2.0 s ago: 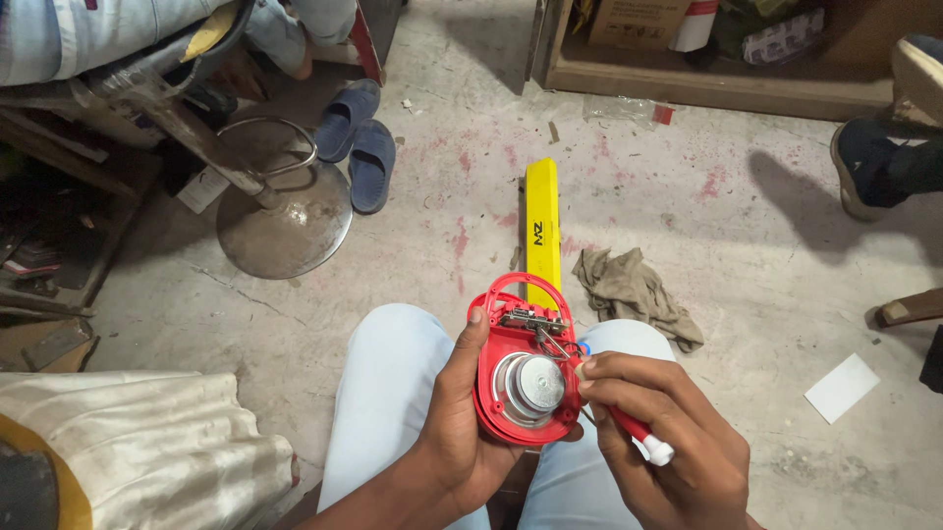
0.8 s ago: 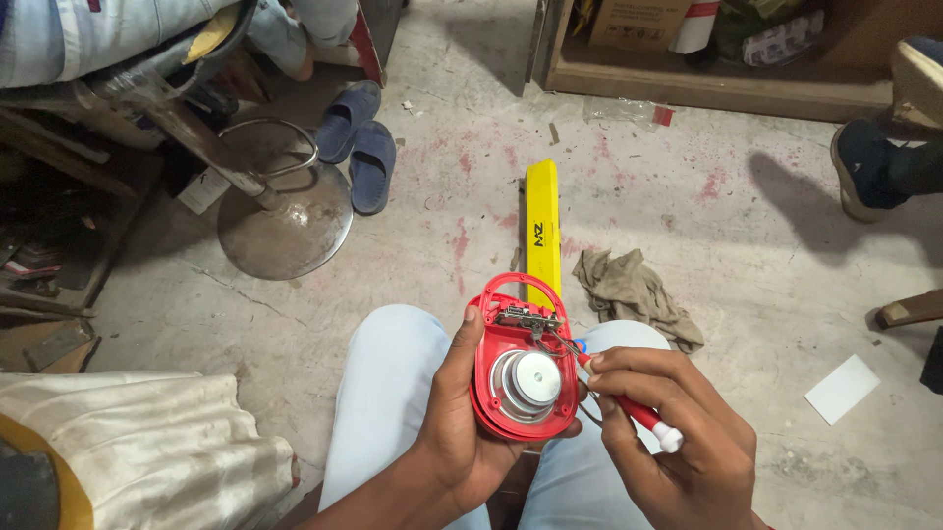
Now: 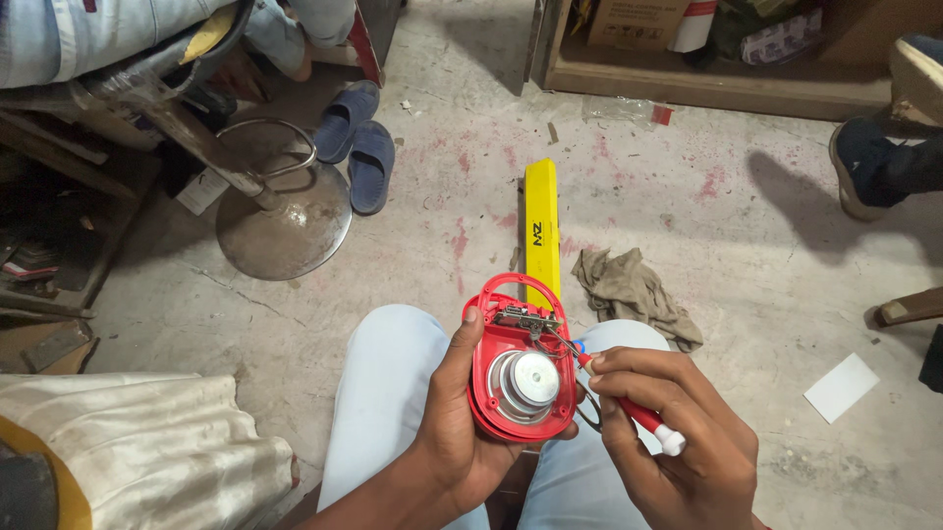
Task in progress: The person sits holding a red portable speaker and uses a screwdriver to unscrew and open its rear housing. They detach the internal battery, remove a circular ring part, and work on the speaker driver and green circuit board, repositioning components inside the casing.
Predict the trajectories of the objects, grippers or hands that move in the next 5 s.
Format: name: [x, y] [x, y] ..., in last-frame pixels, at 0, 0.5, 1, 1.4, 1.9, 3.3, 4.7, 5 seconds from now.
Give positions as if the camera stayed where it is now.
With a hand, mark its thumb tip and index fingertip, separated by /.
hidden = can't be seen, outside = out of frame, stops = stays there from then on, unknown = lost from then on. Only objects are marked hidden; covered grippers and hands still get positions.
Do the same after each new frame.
red portable speaker housing: [522, 368] [532, 376] [552, 403] [554, 404] [550, 398] [544, 391] [549, 395] [551, 399]
red screwdriver with white cap: [628, 405] [726, 405] [656, 390] [665, 400] [661, 391] [646, 388] [655, 374] [644, 381]
green circuit board: [526, 321] [542, 330] [574, 356] [574, 357] [572, 352] [564, 347] [568, 352] [567, 356]
dark circular ring part: [588, 408] [600, 420] [613, 471] [614, 479] [608, 469] [603, 457] [595, 443] [593, 447]
left hand: [466, 315]/[544, 325] [478, 316]/[570, 336] [507, 322]/[603, 357] [514, 319]/[606, 359] [509, 315]/[599, 349] [500, 310]/[592, 345] [516, 328]/[584, 358] [523, 336]/[581, 359]
right hand: [607, 395]/[605, 379] [678, 379]/[676, 371] [636, 378]/[614, 356] [645, 386]/[612, 364] [641, 378]/[614, 361] [630, 379]/[605, 356] [597, 367]/[602, 348] [590, 379]/[590, 354]

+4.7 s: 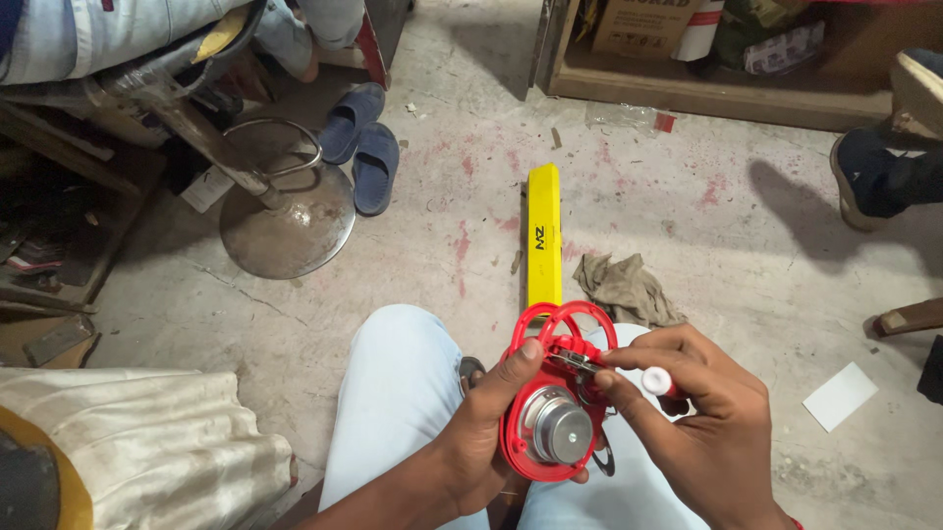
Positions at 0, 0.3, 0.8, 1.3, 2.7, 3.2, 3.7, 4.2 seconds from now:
red portable speaker housing: [557, 405] [559, 409] [558, 406] [553, 404] [549, 403] [531, 388] [519, 392] [529, 397]
red screwdriver with white cap: [663, 386] [652, 392] [653, 397] [653, 407] [654, 418] [694, 425] [700, 443] [703, 422]
green circuit board: [576, 362] [575, 366] [575, 365] [570, 359] [567, 363] [604, 367] [616, 376] [621, 356]
dark circular ring part: [603, 453] [600, 457] [600, 456] [604, 460] [594, 454] [587, 449] [580, 455] [589, 461]
left hand: [526, 338]/[591, 367] [532, 345]/[589, 369] [534, 344]/[584, 364] [524, 336]/[594, 372] [514, 340]/[575, 360] [472, 321]/[577, 350] [444, 327]/[570, 342] [460, 335]/[584, 352]
right hand: [605, 378]/[610, 358] [598, 389]/[599, 364] [597, 387]/[602, 364] [592, 383]/[598, 361] [594, 384]/[601, 364] [621, 383]/[637, 372] [625, 386]/[643, 376] [634, 377]/[648, 362]

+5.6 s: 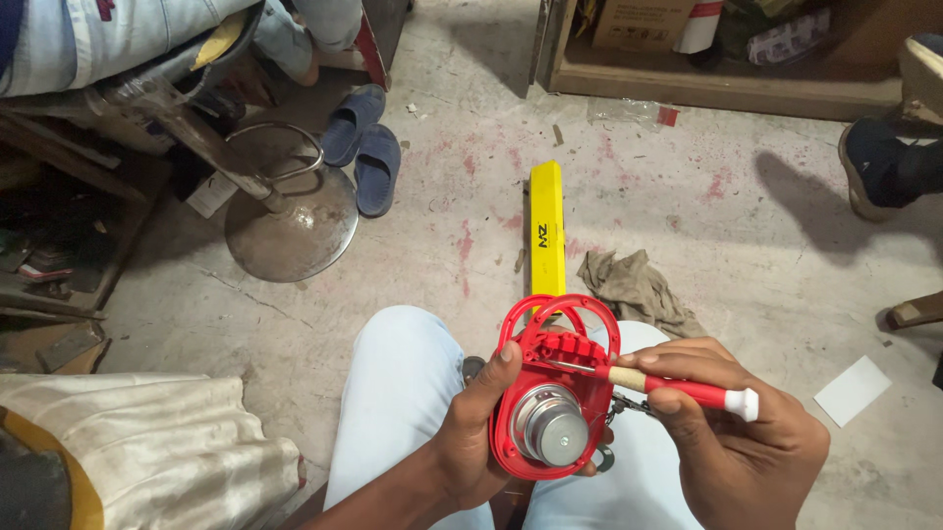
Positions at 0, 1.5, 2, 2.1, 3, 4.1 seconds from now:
red screwdriver with white cap: [666, 387] [664, 364] [660, 361] [662, 359] [654, 407] [681, 411]
green circuit board: [637, 406] [652, 418] [651, 420] [651, 420] hidden [619, 367]
left hand: [505, 342]/[595, 367] [507, 335]/[601, 359] [507, 338]/[600, 358] [507, 337]/[600, 358] [558, 380]/[569, 347] [549, 394]/[563, 338]
right hand: [655, 387]/[660, 364] [675, 368]/[655, 345] [669, 365]/[652, 342] [673, 362]/[652, 342] [592, 409]/[588, 391] [611, 407]/[613, 394]

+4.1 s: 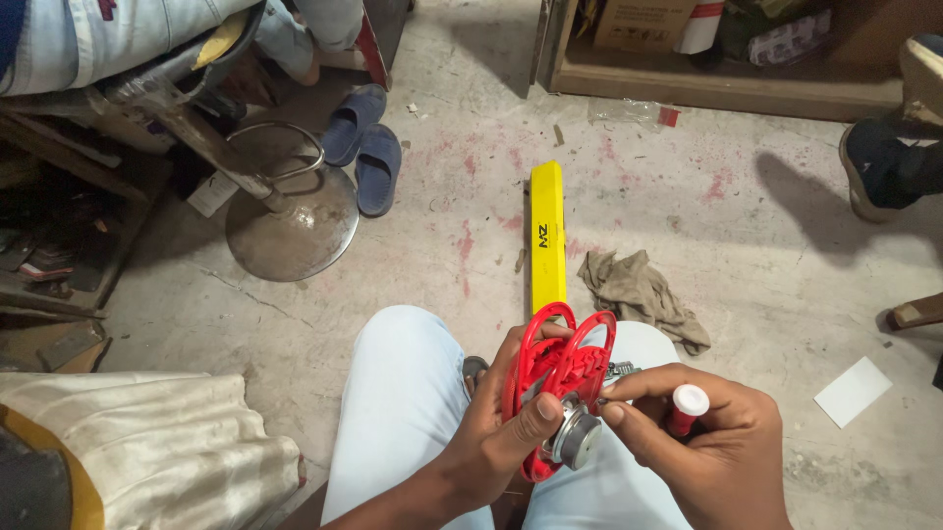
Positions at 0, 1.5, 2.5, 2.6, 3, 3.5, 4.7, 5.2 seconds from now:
red portable speaker housing: [560, 395] [561, 407] [562, 413] [562, 412] [561, 410] [559, 407] [569, 403] [572, 409]
red screwdriver with white cap: [682, 415] [673, 444] [669, 443] [669, 448] [668, 451] [664, 459] [676, 458] [680, 472]
green circuit board: [620, 372] [623, 394] [626, 397] [626, 394] [625, 393] [620, 390] [628, 390] [633, 416]
left hand: [551, 400]/[565, 343] [562, 434]/[569, 353] [570, 455]/[573, 358] [570, 455]/[573, 358] [567, 451]/[571, 356] [564, 445]/[566, 352] [576, 440]/[578, 352] [556, 434]/[588, 357]
right hand: [613, 412]/[614, 398] [602, 452]/[604, 431] [597, 450]/[606, 432] [603, 454]/[606, 442] [602, 454]/[605, 445] [590, 462]/[594, 446] [591, 457]/[594, 425] [612, 466]/[626, 454]

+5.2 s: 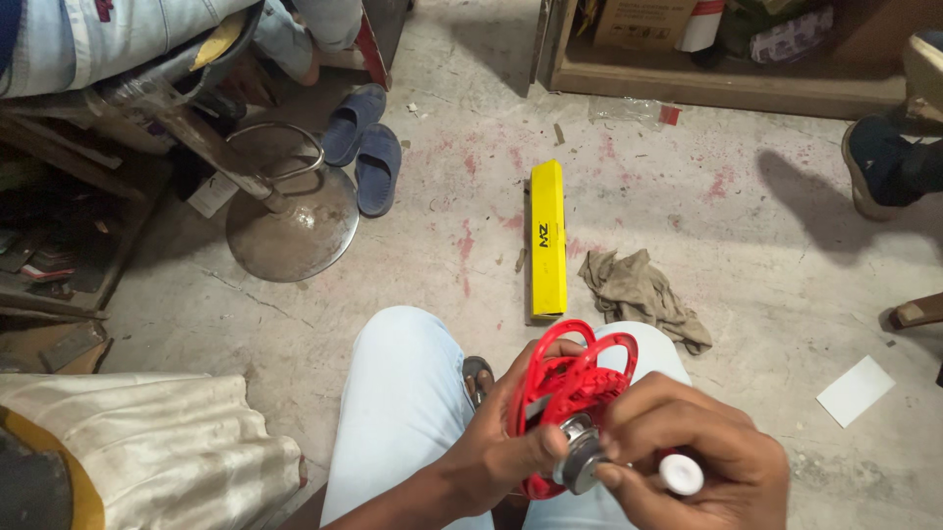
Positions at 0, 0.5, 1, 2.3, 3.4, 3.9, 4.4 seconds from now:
red portable speaker housing: [569, 408] [554, 419] [555, 427] [558, 367] [562, 381] stops
red screwdriver with white cap: [676, 471] [745, 487] [749, 512] [708, 384] [704, 375] [733, 392] [736, 415]
green circuit board: [630, 415] [635, 443] [643, 450] hidden hidden hidden hidden
left hand: [552, 433]/[585, 356] [466, 353]/[596, 394] [471, 366]/[593, 392] [597, 425]/[529, 321] [594, 421]/[551, 396] [605, 423]/[537, 381] [601, 452]/[522, 351]
right hand: [609, 465]/[622, 454] [665, 440]/[682, 435] [675, 458]/[712, 451] [662, 377]/[646, 376] [667, 364]/[651, 374] [665, 394]/[662, 381] [649, 427]/[650, 397]

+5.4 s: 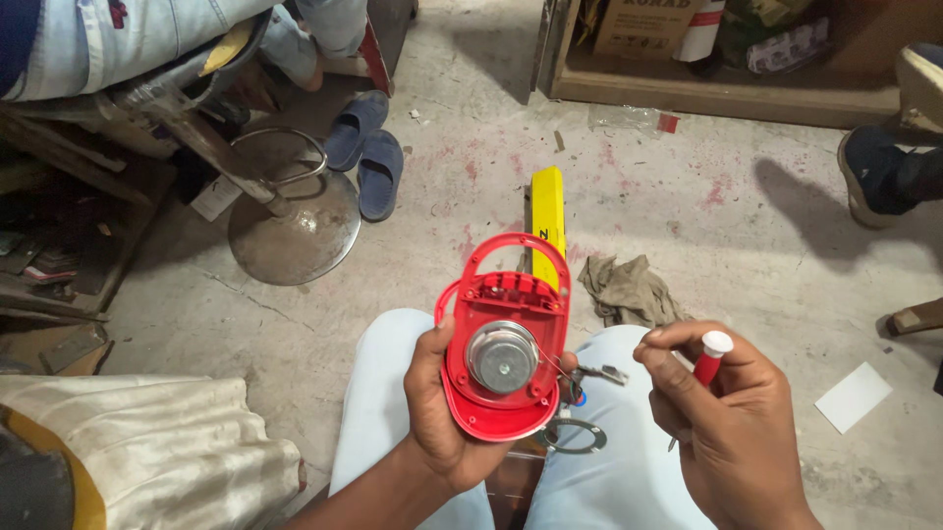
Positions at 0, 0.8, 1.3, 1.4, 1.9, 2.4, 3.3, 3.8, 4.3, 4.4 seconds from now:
red portable speaker housing: [504, 346] [507, 341] [517, 355] [517, 355] [541, 374] [544, 381] [544, 397] [547, 397] stops
red screwdriver with white cap: [703, 375] [659, 384] [665, 420] [664, 426] [655, 436] [659, 439] [663, 415] [666, 404] [667, 393] [668, 391]
green circuit board: [603, 374] [581, 359] [570, 389] [567, 391] [555, 403] [557, 411] [558, 398] [564, 393] [567, 382] [568, 379]
dark circular ring part: [572, 436] [594, 439] [585, 455] [579, 459] [592, 481] [604, 487] [608, 489] [616, 480] [630, 474] [625, 474]
left hand: [442, 316]/[531, 305] [446, 309]/[531, 307] [452, 325]/[540, 317] [458, 332]/[546, 325] [503, 382]/[567, 355] [512, 391]/[570, 363] [519, 407]/[565, 346] [528, 415]/[561, 339] [542, 399]/[566, 336] [542, 398]/[566, 337]
right hand: [655, 361]/[655, 347] [606, 385]/[598, 367] [610, 401]/[610, 381] [609, 403]/[610, 386] [599, 413]/[604, 399] [598, 412]/[603, 401] [605, 408]/[600, 407] [614, 402]/[607, 401] [616, 391]/[611, 391] [618, 390]/[612, 390]

